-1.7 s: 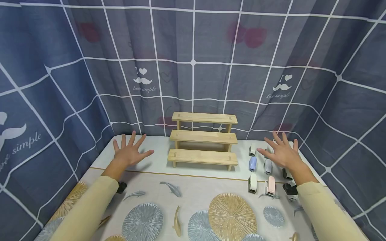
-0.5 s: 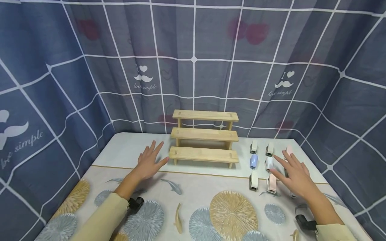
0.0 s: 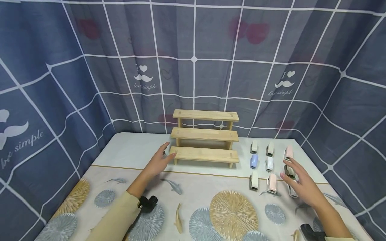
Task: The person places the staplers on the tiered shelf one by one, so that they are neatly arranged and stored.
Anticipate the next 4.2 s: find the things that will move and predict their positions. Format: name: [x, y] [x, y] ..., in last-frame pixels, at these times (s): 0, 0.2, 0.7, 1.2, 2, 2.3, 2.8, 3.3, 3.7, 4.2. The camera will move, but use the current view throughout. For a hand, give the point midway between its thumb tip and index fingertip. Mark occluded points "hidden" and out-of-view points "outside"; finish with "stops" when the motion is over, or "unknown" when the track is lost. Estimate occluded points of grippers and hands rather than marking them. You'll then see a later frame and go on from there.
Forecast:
white mini stapler: [293, 192] [293, 192] [293, 192] [293, 188] [293, 188] [293, 188] [293, 188] [293, 187] [288, 180] [262, 171]
right hand: [284, 168] [286, 171] [290, 180] [293, 188] [296, 191] [296, 191] [294, 191] [294, 191] [287, 183] [263, 174]

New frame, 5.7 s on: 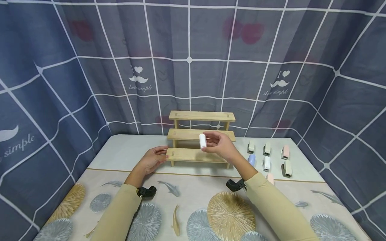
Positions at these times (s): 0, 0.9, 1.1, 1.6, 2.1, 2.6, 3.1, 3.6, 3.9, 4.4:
white mini stapler: [203, 141] [187, 113] stops
right hand: [201, 142] [184, 113] [182, 111] [182, 110] [184, 110] [184, 111] [186, 111] [202, 122] [226, 137] [251, 160]

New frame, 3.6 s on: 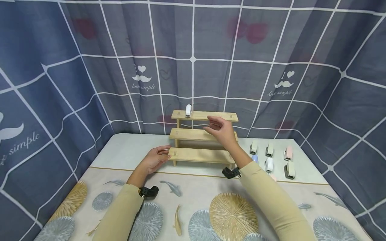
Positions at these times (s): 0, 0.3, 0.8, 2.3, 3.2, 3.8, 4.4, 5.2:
pink mini stapler: [274, 178] [274, 178] [274, 178] [272, 184] [256, 164] [227, 141] [216, 128] [207, 114]
right hand: [205, 122] [229, 137] [254, 161] [272, 187] [255, 165] [226, 143] [215, 128] [205, 113]

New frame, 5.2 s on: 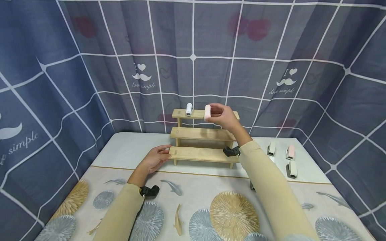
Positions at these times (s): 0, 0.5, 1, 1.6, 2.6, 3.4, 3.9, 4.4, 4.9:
cream mini stapler: [252, 186] [252, 186] [252, 186] [252, 186] [252, 186] [252, 186] [255, 181] [255, 181] [253, 177]
right hand: [206, 112] [206, 109] [205, 110] [208, 109] [237, 146] [254, 176] [255, 183] [255, 183] [252, 178]

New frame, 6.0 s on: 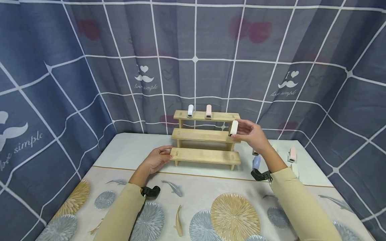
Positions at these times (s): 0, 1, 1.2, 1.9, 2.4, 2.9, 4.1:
cream mini stapler: [233, 129] [227, 111] stops
right hand: [233, 129] [226, 111] [226, 111] [230, 111] [243, 126] [263, 147] [293, 166]

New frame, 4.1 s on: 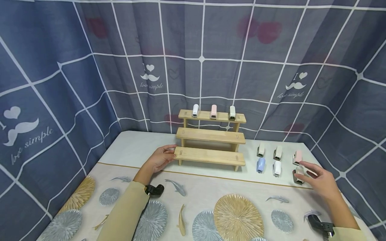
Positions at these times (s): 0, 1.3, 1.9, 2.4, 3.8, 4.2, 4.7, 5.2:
cream mini stapler: [299, 175] [298, 176] [296, 176] [290, 177] [247, 171] [236, 167] [219, 158] [203, 143]
right hand: [298, 169] [300, 177] [297, 178] [289, 178] [245, 171] [234, 168] [217, 159] [201, 143]

